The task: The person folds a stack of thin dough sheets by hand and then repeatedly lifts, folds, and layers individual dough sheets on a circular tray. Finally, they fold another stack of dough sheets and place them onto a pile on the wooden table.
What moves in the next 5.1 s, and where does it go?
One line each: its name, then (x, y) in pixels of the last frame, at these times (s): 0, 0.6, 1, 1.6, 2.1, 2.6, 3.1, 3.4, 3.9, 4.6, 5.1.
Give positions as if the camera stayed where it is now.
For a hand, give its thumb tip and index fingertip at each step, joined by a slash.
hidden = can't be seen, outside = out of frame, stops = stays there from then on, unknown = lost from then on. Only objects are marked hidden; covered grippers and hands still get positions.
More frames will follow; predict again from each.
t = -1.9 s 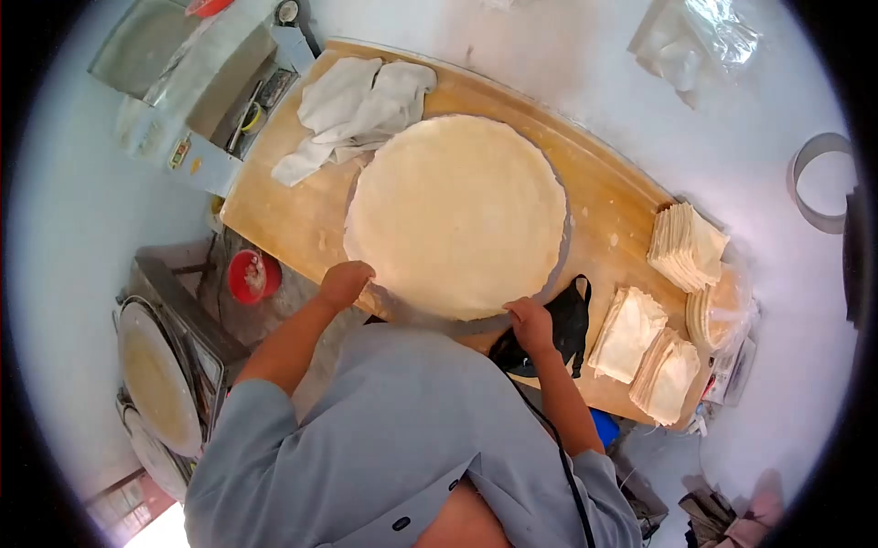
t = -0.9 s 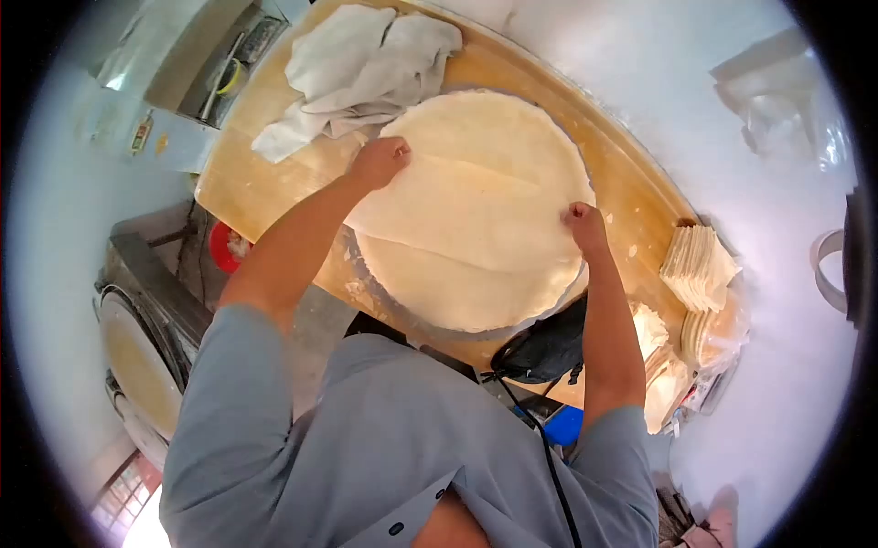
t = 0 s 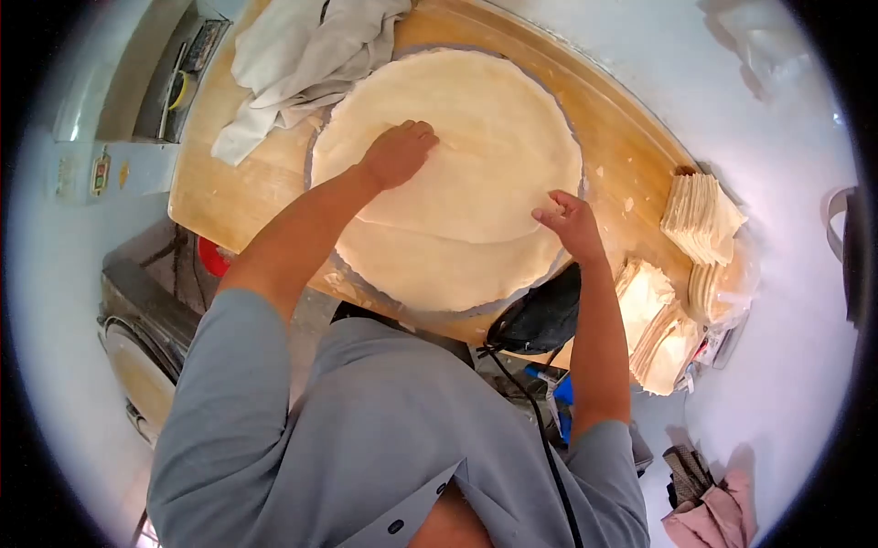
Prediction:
thin dough sheet: (456, 171) (456, 177) (457, 193) (452, 180) (431, 175) (410, 175) (410, 182) (413, 183) (439, 177) (457, 183) (452, 179)
left hand: (425, 155)/(432, 145) (448, 123)/(444, 116) (485, 163)/(493, 138) (475, 287)/(489, 263) (465, 288)/(478, 269) (446, 267)/(452, 247) (370, 234)/(362, 222) (336, 200)/(329, 211) (423, 232)/(414, 220) (444, 211)/(440, 169) (402, 186)/(390, 166)
right hand: (536, 209)/(543, 207) (540, 257)/(552, 263) (542, 257)/(553, 269) (545, 254)/(544, 252) (495, 238)/(498, 229) (436, 207)/(441, 201) (462, 210)/(468, 184) (455, 221)/(459, 193) (456, 206)/(447, 208) (473, 222)/(490, 216) (463, 216)/(466, 205)

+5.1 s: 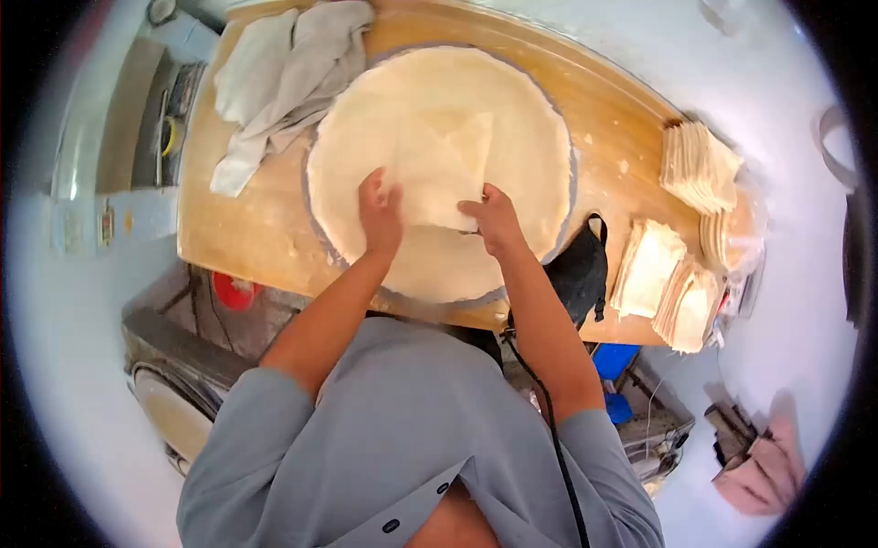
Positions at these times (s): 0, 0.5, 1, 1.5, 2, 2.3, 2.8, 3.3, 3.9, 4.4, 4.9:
thin dough sheet: (443, 171) (616, 308) (711, 301) (670, 279) (671, 275) (663, 279) stops
thin dough sheet: hidden (443, 168) (443, 168) (443, 168) (443, 168) (443, 168) (443, 168) (440, 172) (440, 173) (428, 174) (396, 159)
left hand: (396, 186)/(382, 170) (554, 284)/(551, 266) (668, 291)/(670, 274) (624, 296)/(621, 284) (590, 278)/(592, 262) (484, 278)/(482, 266) (327, 292)/(327, 284) (292, 331)/(291, 326) (318, 351)/(317, 343) (318, 344)/(317, 337) (338, 208)/(342, 189)
right hand: (459, 204)/(462, 194) (604, 309)/(600, 283) (697, 310)/(701, 297) (653, 304)/(660, 297) (627, 293)/(652, 281) (635, 279)/(648, 269) (566, 194)/(568, 183) (561, 183)/(572, 177) (533, 186)/(535, 190) (495, 180)/(501, 160) (384, 229)/(392, 181)

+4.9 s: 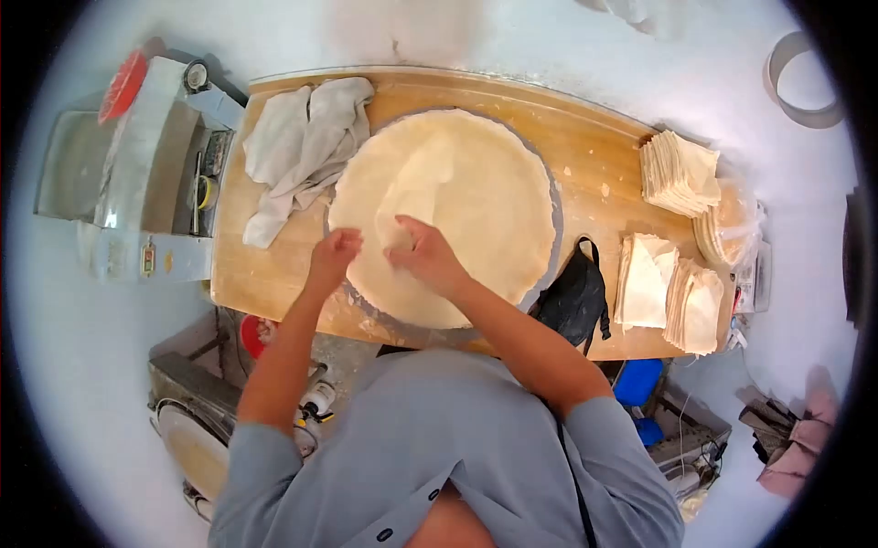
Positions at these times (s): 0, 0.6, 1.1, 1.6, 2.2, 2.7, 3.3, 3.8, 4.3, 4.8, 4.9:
thin dough sheet: (401, 208) (387, 239) (362, 248) (357, 290) (408, 230) (437, 191) (439, 238) (432, 223) (434, 227) stops
left hand: (355, 248)/(357, 233) (383, 174)/(418, 164) (299, 201)/(305, 191) (219, 304)/(208, 288) (246, 227)/(244, 203) (318, 249)/(309, 240) (375, 340)/(373, 330) (355, 243)/(344, 234) (431, 254)/(431, 225) (488, 281)/(498, 247) (487, 283)/(498, 249)
right hand: (389, 253)/(394, 219) (387, 326)/(374, 299) (431, 360)/(417, 331) (479, 341)/(459, 324) (567, 171)/(554, 153) (614, 262)/(602, 243) (540, 318)/(533, 317) (519, 193)/(525, 195) (520, 226)/(521, 216) (539, 253)/(550, 256) (541, 250)/(553, 251)

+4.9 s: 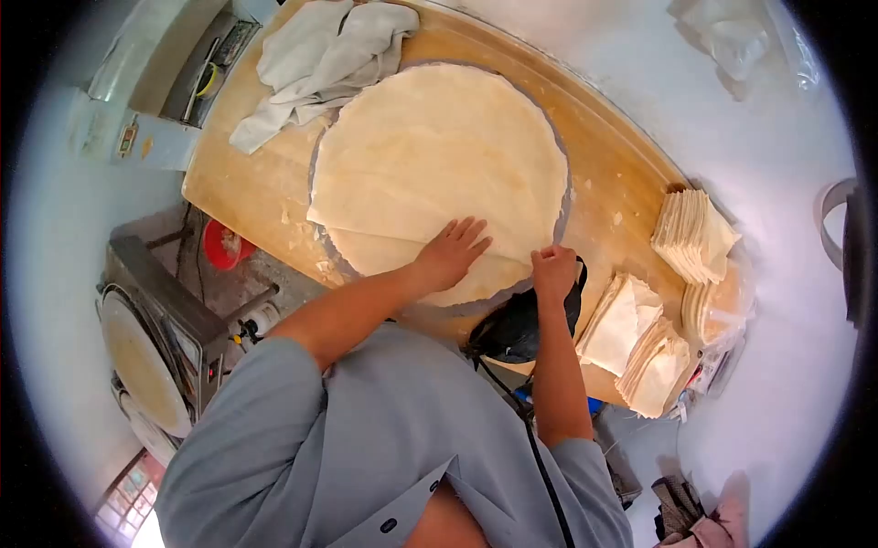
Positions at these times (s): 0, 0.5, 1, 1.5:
thin dough sheet: (436, 192) (430, 194) (398, 194) (396, 194)
left hand: (464, 267)/(488, 237) (456, 269)/(476, 246) (440, 283)/(446, 273) (413, 260)/(420, 234)
right hand: (532, 254)/(544, 259) (529, 246)/(536, 239) (416, 220)/(430, 202) (452, 176)/(457, 162)

